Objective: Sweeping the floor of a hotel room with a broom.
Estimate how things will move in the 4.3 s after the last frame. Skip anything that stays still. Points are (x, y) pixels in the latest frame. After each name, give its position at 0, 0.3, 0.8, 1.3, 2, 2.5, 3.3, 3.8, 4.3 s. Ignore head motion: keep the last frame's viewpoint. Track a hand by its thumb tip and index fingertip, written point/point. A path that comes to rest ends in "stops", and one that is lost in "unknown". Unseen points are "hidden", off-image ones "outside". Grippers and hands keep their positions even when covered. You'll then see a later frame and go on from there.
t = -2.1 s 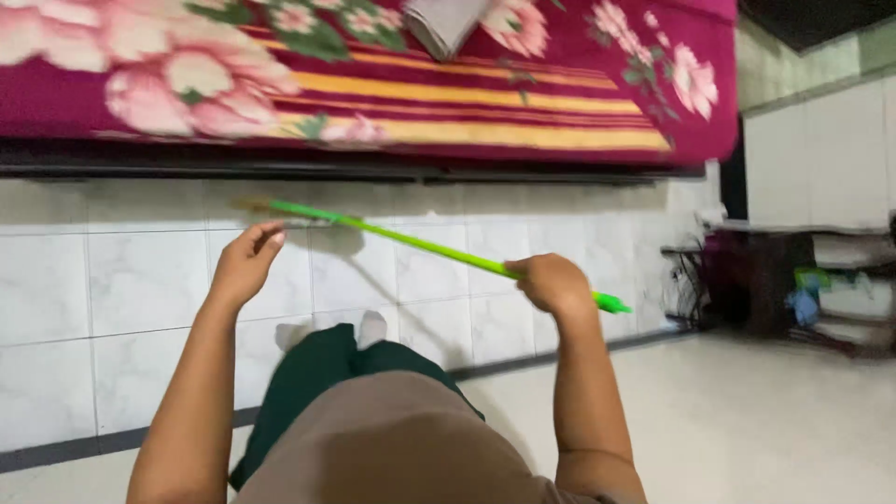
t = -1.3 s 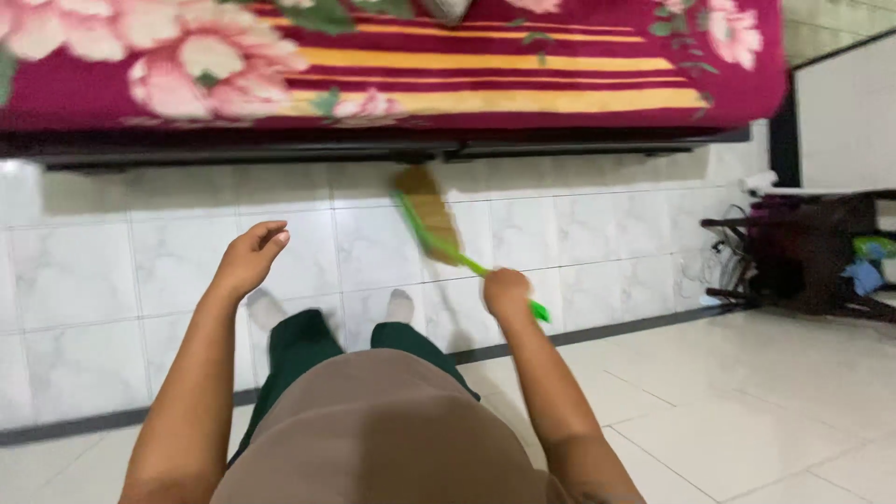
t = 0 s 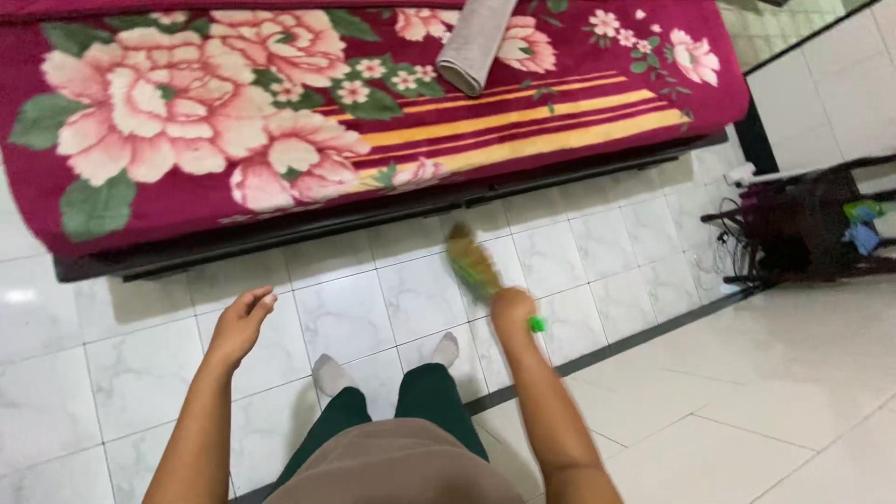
green-handled straw broom: (489, 284) (396, 336) (614, 287) (587, 263) (577, 188) (575, 182) (578, 167) (571, 171) (578, 186)
folded gray towel: (476, 39) (476, 39) (476, 39) (476, 39) (478, 19) outside outside (437, 5) outside
left hand: (273, 299)/(271, 291) (352, 286)/(350, 278) (450, 239)/(446, 231) (472, 195)/(468, 191) (451, 74)/(436, 94) outside outside (380, 18)/outside (441, 42)/(415, 8)
right hand: (506, 301)/(508, 305) (450, 337)/(441, 339) (695, 329)/(692, 299) (612, 267)/(609, 273) (604, 192)/(600, 200) (612, 186)/(610, 193) (612, 174)/(611, 179) (608, 170)/(606, 179) (610, 183)/(606, 192)

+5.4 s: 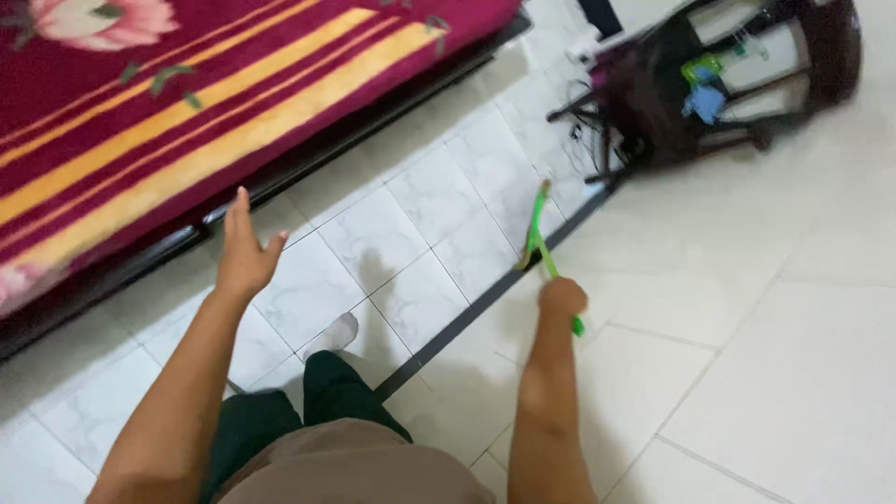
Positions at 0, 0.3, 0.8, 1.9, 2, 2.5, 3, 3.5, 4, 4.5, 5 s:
green-handled straw broom: (546, 256) (410, 214) (288, 313) outside outside outside outside outside outside (444, 321) (436, 285)
left hand: (283, 236)/(242, 189) (191, 317)/(131, 294) (10, 487)/outside outside outside outside outside outside outside (168, 400)/(163, 370) (298, 260)/(284, 243)
right hand: (553, 286)/(558, 292) (424, 250)/(436, 252) (339, 315)/(349, 320) outside outside outside outside outside outside (492, 353)/(494, 346) (459, 340)/(454, 326)

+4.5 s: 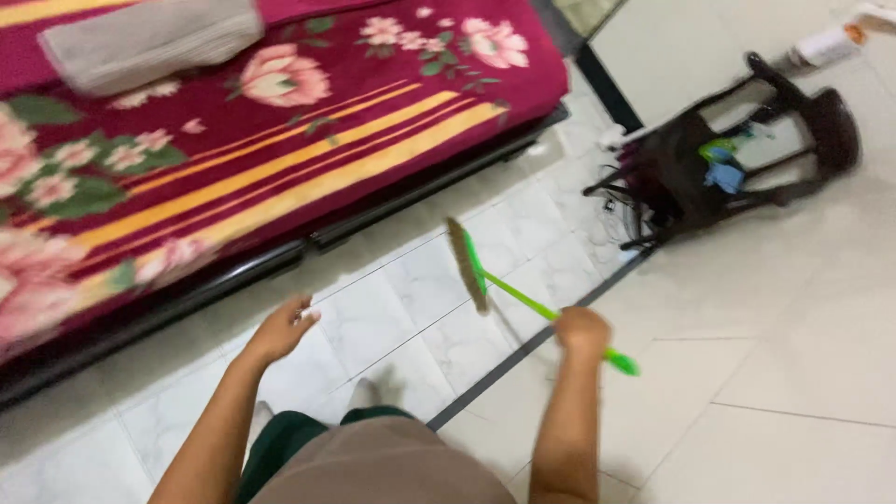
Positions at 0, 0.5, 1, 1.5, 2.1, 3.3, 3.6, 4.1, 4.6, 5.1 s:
green-handled straw broom: (521, 297) (507, 284) (600, 263) (654, 203) (670, 134) outside outside outside outside (640, 75)
left hand: (317, 314)/(309, 301) (410, 236)/(395, 230) (523, 174)/(512, 169) (556, 133)/(543, 132) (618, 70)/(606, 72) outside outside outside outside (603, 11)/(590, 13)
right hand: (564, 322)/(564, 322) (528, 330)/(521, 323) (628, 332)/(624, 323) (694, 243)/(678, 242) (707, 174)/(699, 168) (632, 26)/(634, 24) outside outside (601, 13)/(587, 11) (677, 96)/(668, 91)

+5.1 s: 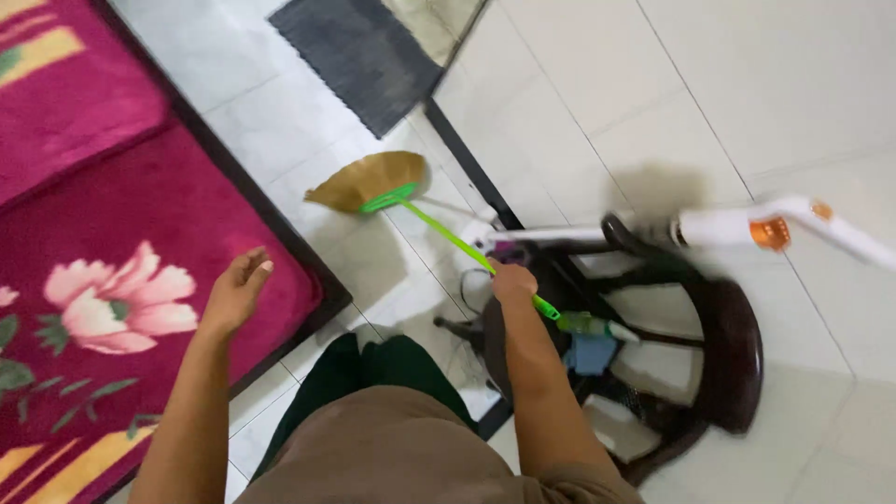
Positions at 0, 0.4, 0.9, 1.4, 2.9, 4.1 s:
green-handled straw broom: (448, 235) (457, 306) (424, 384) outside (427, 430) outside
left hand: (266, 270)/(261, 252) (350, 339)/(344, 319) (308, 452)/(301, 427) outside (229, 457)/(230, 426) outside
right hand: (499, 278)/(492, 258) (481, 369)/(485, 347) (463, 458)/(466, 433) outside (451, 482)/(455, 490) outside

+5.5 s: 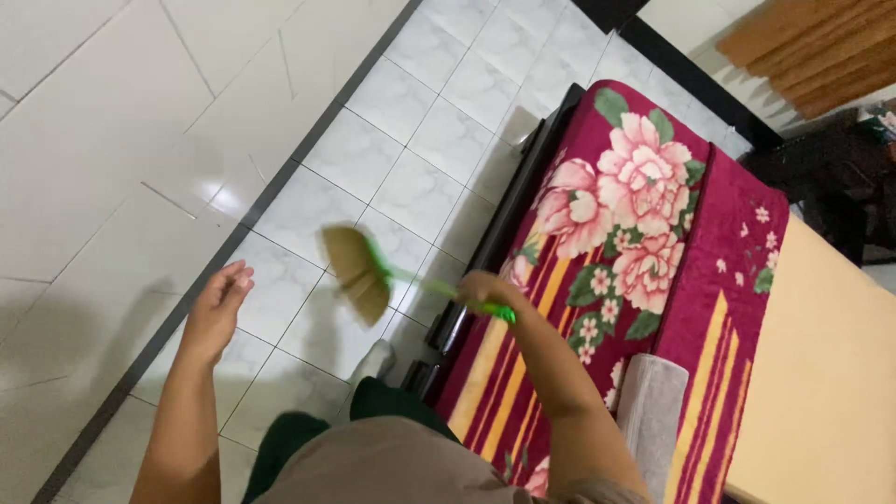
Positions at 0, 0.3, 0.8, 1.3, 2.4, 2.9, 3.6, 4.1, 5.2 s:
green-handled straw broom: (417, 280) (449, 201) (321, 240) (393, 133) (508, 37) outside outside outside outside
left hand: (246, 275)/(243, 256) (259, 258)/(255, 246) (303, 145)/(306, 137) (318, 84)/(309, 87) outside outside outside outside outside
right hand: (478, 300)/(469, 291) (438, 260)/(440, 260) (368, 252)/(373, 255) (441, 133)/(423, 135) (529, 70)/(534, 79) outside outside outside outside

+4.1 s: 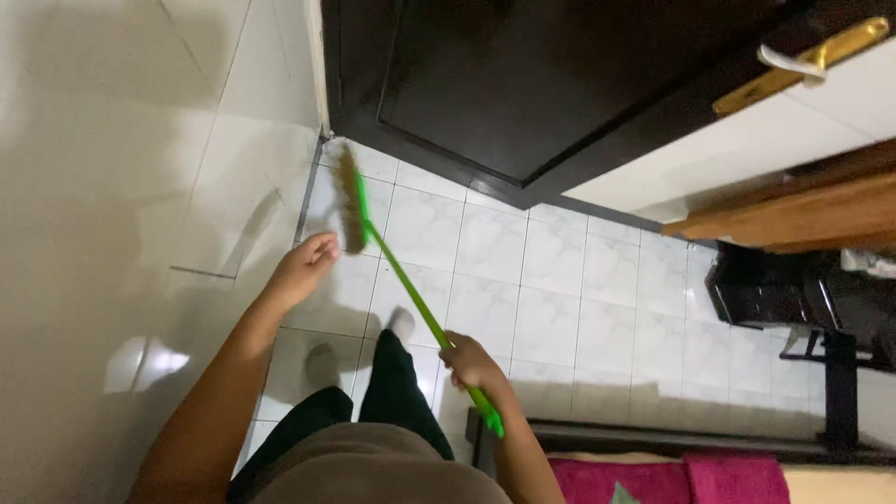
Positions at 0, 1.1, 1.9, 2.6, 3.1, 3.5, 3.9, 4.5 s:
green-handled straw broom: (403, 277) (395, 224) (438, 241) (423, 311) (501, 364) (564, 391) (393, 444) (428, 451)
left hand: (335, 255)/(336, 238) (302, 253)/(293, 245) (295, 279)/(295, 261) (320, 302)/(320, 290) (402, 370)/(397, 353) (404, 418)/(395, 399) outside outside
right hand: (440, 347)/(447, 335) (432, 253)/(432, 251) (450, 290)/(450, 288) (440, 378)/(445, 354) (515, 423)/(522, 422) (558, 467)/(563, 446) (435, 490)/(429, 472) (462, 487)/(463, 480)

